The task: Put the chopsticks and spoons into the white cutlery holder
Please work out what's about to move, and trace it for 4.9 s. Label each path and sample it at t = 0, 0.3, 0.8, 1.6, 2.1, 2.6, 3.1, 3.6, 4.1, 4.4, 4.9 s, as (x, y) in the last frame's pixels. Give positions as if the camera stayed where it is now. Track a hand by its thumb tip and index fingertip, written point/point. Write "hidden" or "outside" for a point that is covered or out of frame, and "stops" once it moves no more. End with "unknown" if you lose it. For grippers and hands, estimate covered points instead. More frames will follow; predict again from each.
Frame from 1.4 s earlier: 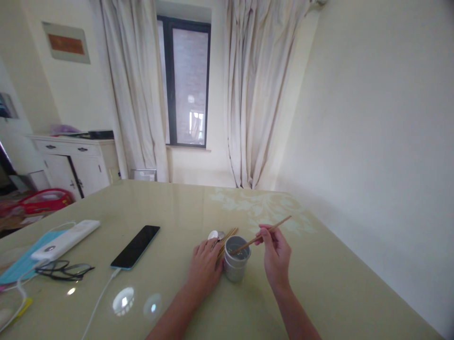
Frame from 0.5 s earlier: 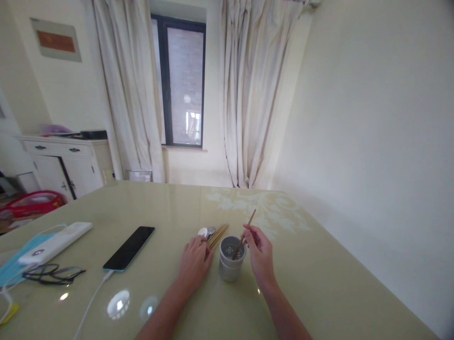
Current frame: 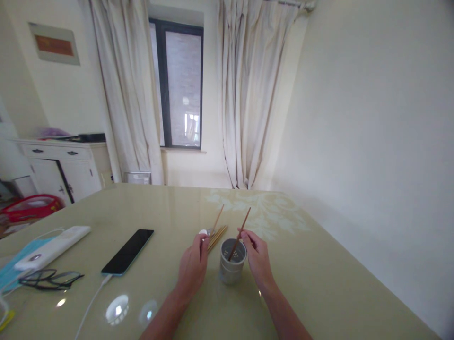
wooden chopstick: (214, 228) (218, 231) (227, 229) (258, 232) (241, 231) (237, 232) (233, 232) stops
wooden chopstick: hidden hidden hidden hidden hidden hidden (229, 230) (262, 231) (239, 230) (240, 230) (237, 233)
left hand: (206, 240)/(208, 241) (209, 245)/(212, 240) (215, 253)/(220, 242) (205, 253)/(207, 254) (206, 255)/(205, 257) (208, 253)/(207, 259) (209, 250)/(212, 251) (203, 247)/(206, 248) (204, 254)/(202, 257) (205, 253)/(203, 256) (208, 245)/(208, 247)
right hand: (242, 231)/(236, 233) (243, 231)/(240, 234) (247, 235)/(241, 230) (262, 227)/(257, 223) (240, 234)/(240, 228) (240, 234)/(238, 229) (242, 243)/(236, 238) (264, 228)/(258, 226) (239, 234)/(237, 229) (239, 234)/(238, 231) (240, 240)/(236, 234)

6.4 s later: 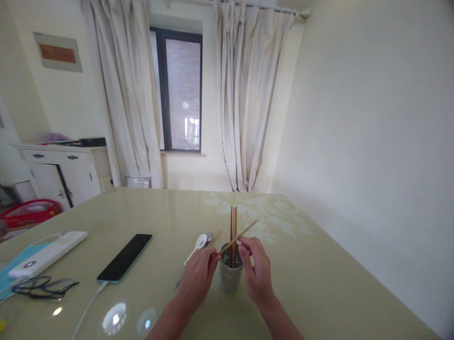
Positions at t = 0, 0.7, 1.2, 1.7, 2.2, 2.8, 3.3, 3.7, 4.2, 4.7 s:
wooden chopstick: (237, 238) (265, 236) (244, 236) (243, 234) (242, 235) (242, 236) (242, 236) (242, 236) (242, 236) hidden
wooden chopstick: (211, 244) (211, 244) (211, 244) (211, 244) (205, 253) (233, 244) (275, 236) (253, 231) (245, 240) (240, 238)
white ceramic spoon: (199, 245) (199, 245) (199, 245) (199, 245) (199, 245) (199, 245) (199, 245) (199, 245) (199, 245) (194, 237)
left hand: (215, 254)/(216, 258) (203, 254)/(205, 252) (201, 254)/(202, 253) (202, 254)/(202, 255) (204, 255)/(203, 259) (212, 251)/(213, 256) (216, 252)/(219, 244) (223, 254)/(229, 253) (197, 247)/(191, 248) (193, 244)/(195, 250)
right hand: (241, 246)/(235, 241) (270, 232)/(264, 229) (242, 237)/(240, 230) (241, 236)/(240, 230) (242, 237)/(240, 232) (246, 251)/(242, 236) (282, 230)/(275, 232) (252, 232)/(248, 227) (243, 235)/(244, 238) (246, 234)/(245, 235)

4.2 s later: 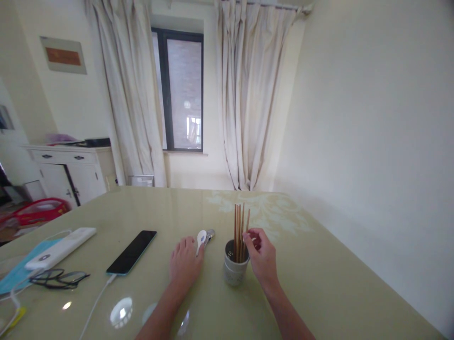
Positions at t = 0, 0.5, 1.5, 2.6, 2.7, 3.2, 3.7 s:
white ceramic spoon: (200, 241) (198, 233) (263, 234) (243, 251) (243, 251) (242, 253) (242, 257)
metal fork: (207, 241) (207, 241) (207, 241) (207, 241) (207, 241) (203, 243) (209, 230)
left hand: (200, 243)/(195, 244) (196, 240)/(198, 246) (202, 242)/(202, 246) (202, 251)/(200, 251) (201, 250)/(201, 251) (198, 250)/(200, 253) (200, 240)/(201, 242)
right hand: (244, 231)/(245, 234) (247, 230)/(247, 231) (265, 230)/(263, 226) (244, 241)/(242, 244) (244, 241)/(242, 246) (243, 244)/(243, 250) (252, 240)/(249, 244)

